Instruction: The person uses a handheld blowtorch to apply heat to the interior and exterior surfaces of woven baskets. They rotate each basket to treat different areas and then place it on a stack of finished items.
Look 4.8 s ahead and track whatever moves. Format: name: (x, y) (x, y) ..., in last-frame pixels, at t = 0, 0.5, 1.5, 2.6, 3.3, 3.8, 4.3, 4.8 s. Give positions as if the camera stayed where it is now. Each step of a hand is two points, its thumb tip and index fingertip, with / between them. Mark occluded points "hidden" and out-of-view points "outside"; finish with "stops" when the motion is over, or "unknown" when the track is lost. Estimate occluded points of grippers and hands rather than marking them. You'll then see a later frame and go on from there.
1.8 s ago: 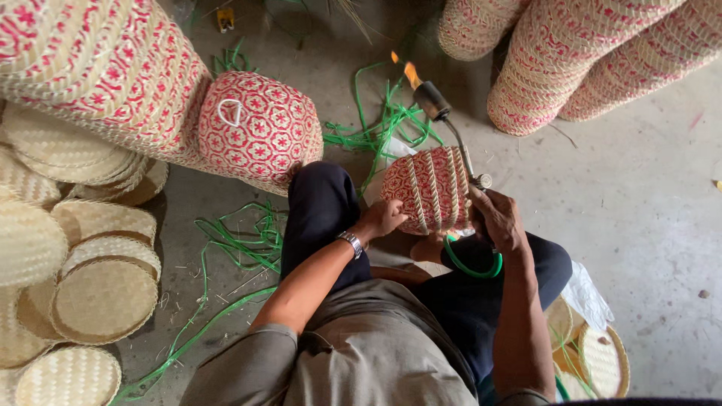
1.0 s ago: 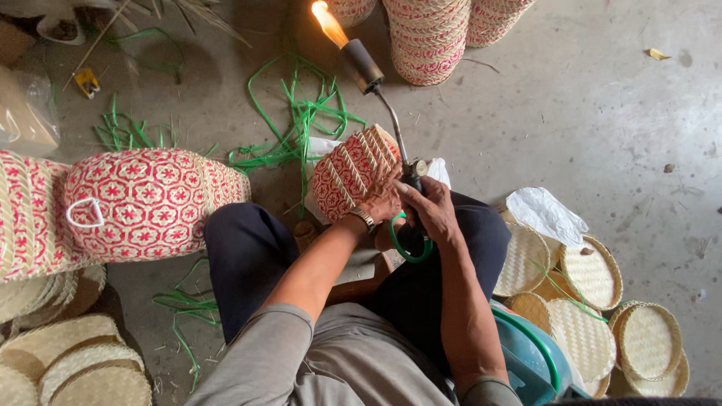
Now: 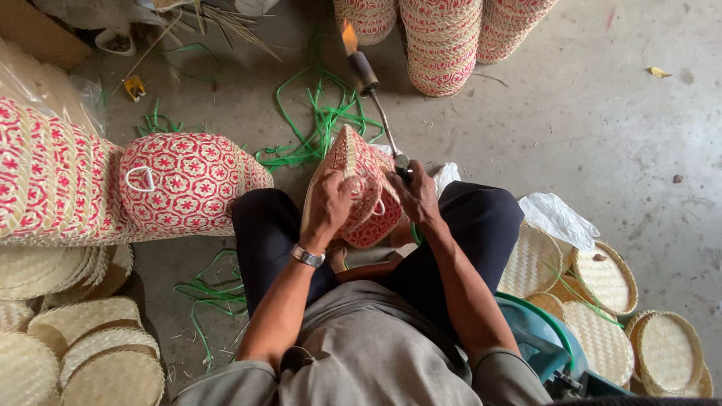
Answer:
gas blowtorch with green hose: (388, 133) (401, 166) (408, 168) (397, 180) (402, 185) (418, 168) (406, 168) (392, 193)
red-patterned woven basket: (345, 180) (271, 147) (204, 158) (210, 127) (222, 107) (216, 139) (231, 160) (225, 143)
short stack of nested woven baskets: (375, 214) (349, 249) stops
left hand: (355, 175)/(342, 184) (198, 121)/(210, 159) (91, 171)/(115, 175) (149, 172)/(164, 147) (147, 158)/(161, 131) (78, 150)/(122, 143) (144, 134)/(163, 176) (117, 142)/(147, 174)
right hand: (388, 175)/(402, 177) (433, 201)/(447, 216) (443, 207)/(464, 226) (434, 215)/(453, 231) (434, 221)/(448, 236) (454, 210)/(467, 229) (437, 207)/(457, 226) (431, 225)/(446, 239)

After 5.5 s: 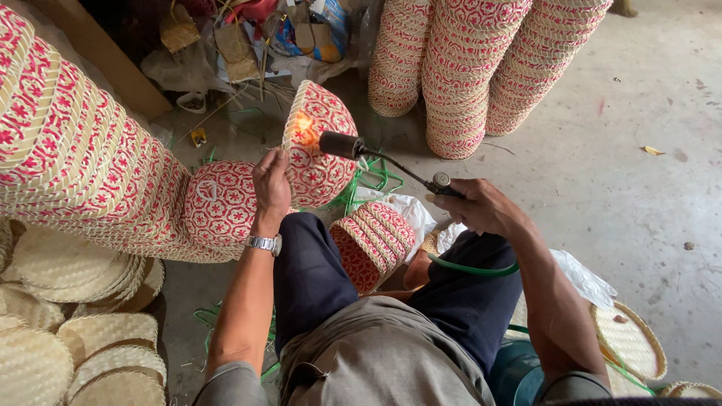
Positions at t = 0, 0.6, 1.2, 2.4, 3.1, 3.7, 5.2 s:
gas blowtorch with green hose: (406, 171) (404, 175) (405, 164) (457, 153) (425, 153) (416, 169) (430, 130)
red-patterned woven basket: (319, 144) (302, 131) (300, 129) (295, 136) (322, 133) (263, 109) (352, 151)
left hand: (280, 153)/(289, 162) (256, 148)/(265, 136) (242, 149)/(252, 134) (214, 122)/(227, 119) (308, 144)/(306, 123) (309, 166)/(315, 152) (398, 210)/(404, 195)
right hand: (436, 198)/(452, 211) (432, 207)/(445, 219) (433, 198)/(450, 212) (487, 187)/(483, 199) (448, 191)/(468, 205) (444, 200)/(462, 206) (409, 179)/(421, 188)

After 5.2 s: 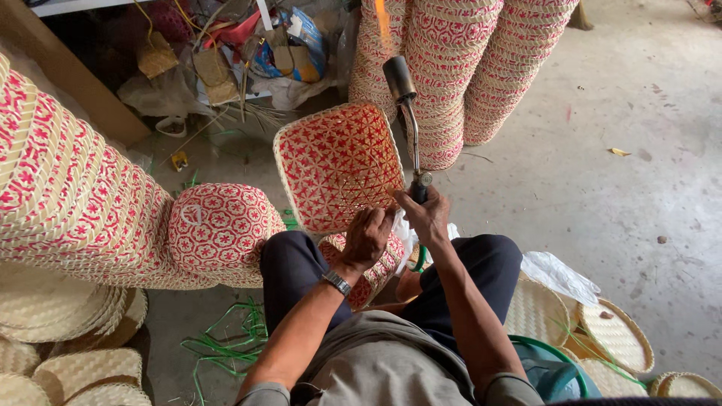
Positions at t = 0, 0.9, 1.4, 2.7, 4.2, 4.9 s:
gas blowtorch with green hose: (414, 144) (400, 165) (363, 196) (369, 200) (372, 203) (406, 178)
red-patterned woven basket: (340, 167) (359, 206) (350, 191) (310, 163) (312, 160) (287, 150)
left hand: (387, 223)/(392, 208) (320, 214)/(321, 205) (323, 214)/(314, 207) (298, 215)/(281, 197) (305, 215)/(298, 207) (266, 192)/(259, 184)
right hand: (396, 192)/(409, 200) (415, 203)/(424, 203) (390, 224)/(400, 222) (384, 227)/(403, 230) (392, 223)/(409, 226) (426, 210)/(441, 226)

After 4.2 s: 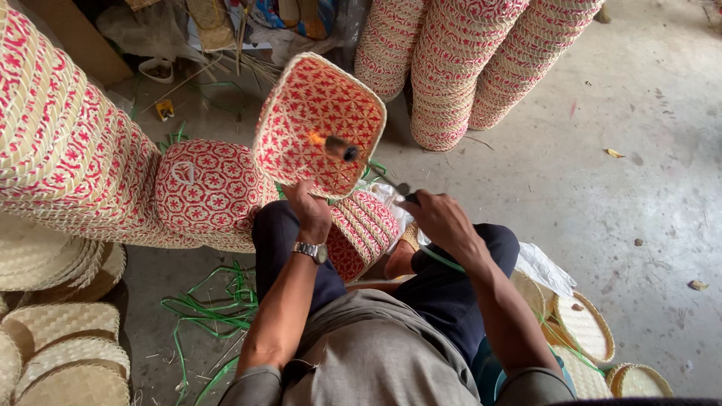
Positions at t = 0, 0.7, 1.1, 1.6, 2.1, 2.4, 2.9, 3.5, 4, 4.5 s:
gas blowtorch with green hose: (384, 178) (423, 157) (425, 160) (412, 171) (391, 160) (404, 172) (370, 164) (451, 172) (436, 167) (443, 168)
red-patterned woven basket: (319, 125) (296, 110) (312, 130) (334, 144) (352, 140) (336, 142) (338, 131) (305, 108) (295, 106) (313, 137)
left hand: (306, 183)/(299, 173) (269, 154)/(260, 144) (276, 145)/(273, 131) (297, 152)/(301, 142) (316, 157)/(314, 146) (303, 156)/(297, 143) (303, 156)/(297, 144) (246, 83)/(241, 85) (280, 63)/(296, 50) (292, 97)/(294, 80)
right hand: (403, 202)/(419, 206) (440, 193)/(452, 210) (441, 190)/(453, 208) (428, 197)/(441, 206) (403, 193)/(416, 199) (415, 195)/(428, 201) (389, 198)/(399, 201) (477, 199)/(467, 214) (463, 200)/(458, 216) (469, 199)/(466, 217)

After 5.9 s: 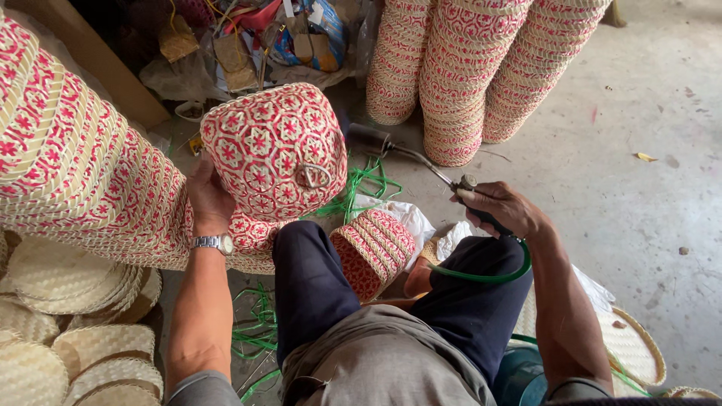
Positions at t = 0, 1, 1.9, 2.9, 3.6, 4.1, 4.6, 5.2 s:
gas blowtorch with green hose: (431, 167) (412, 175) (416, 149) (379, 166) (391, 166) (416, 154) (405, 166) (398, 172)
red-patterned woven basket: (274, 151) (273, 137) (284, 149) (200, 197) (213, 188) (232, 186) stops
short stack of nested woven baskets: (372, 253) (372, 253) (372, 253) (372, 253) (372, 253) (368, 230) (388, 209) (386, 203)
left hand: (204, 155)/(216, 139) (220, 161)/(228, 146) (229, 143)/(239, 153) (170, 247)/(175, 239) (241, 199)/(193, 177) (360, 220)/(349, 223) (383, 215)/(382, 215) (391, 213)/(381, 220)
right hand: (463, 191)/(455, 204) (440, 203)/(437, 216) (442, 179)/(453, 202) (403, 196)/(409, 211) (410, 196)/(419, 216) (424, 189)/(424, 202) (400, 202)/(415, 205) (390, 204)/(414, 209)

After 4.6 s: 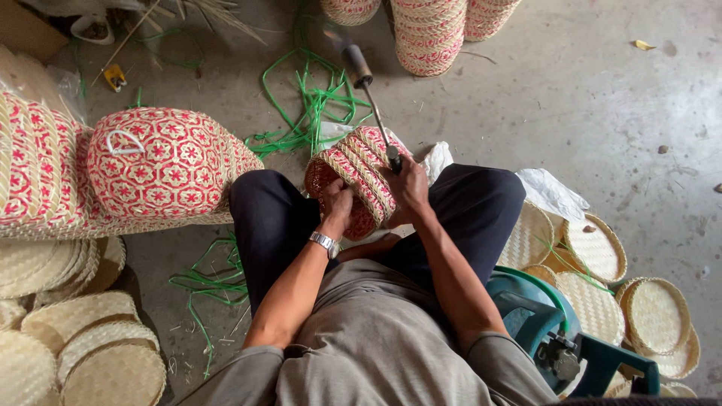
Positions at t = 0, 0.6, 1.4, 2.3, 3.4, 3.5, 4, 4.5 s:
gas blowtorch with green hose: (379, 122) (371, 129) (407, 133) (391, 127) (406, 130) (407, 135) (401, 142) (396, 145)
red-patterned woven basket: (336, 196) (333, 191) (332, 177) (231, 107) (180, 113) (179, 110) (172, 99) (170, 79)
short stack of nested woven baskets: (363, 178) (360, 172) (382, 175) (320, 234) stops
left hand: (359, 181)/(358, 180) (368, 179)/(357, 189) (349, 182)/(347, 183) (153, 120)/(171, 136) (88, 145)/(125, 136) (88, 143)/(125, 132) (90, 140)/(126, 119) (115, 135)/(152, 106)
right hand: (377, 167)/(394, 167) (365, 170)/(393, 171) (400, 167)/(416, 170) (429, 163)/(444, 174) (445, 170)/(459, 183) (444, 170)/(454, 184) (435, 174)/(458, 192) (431, 176)/(452, 196)

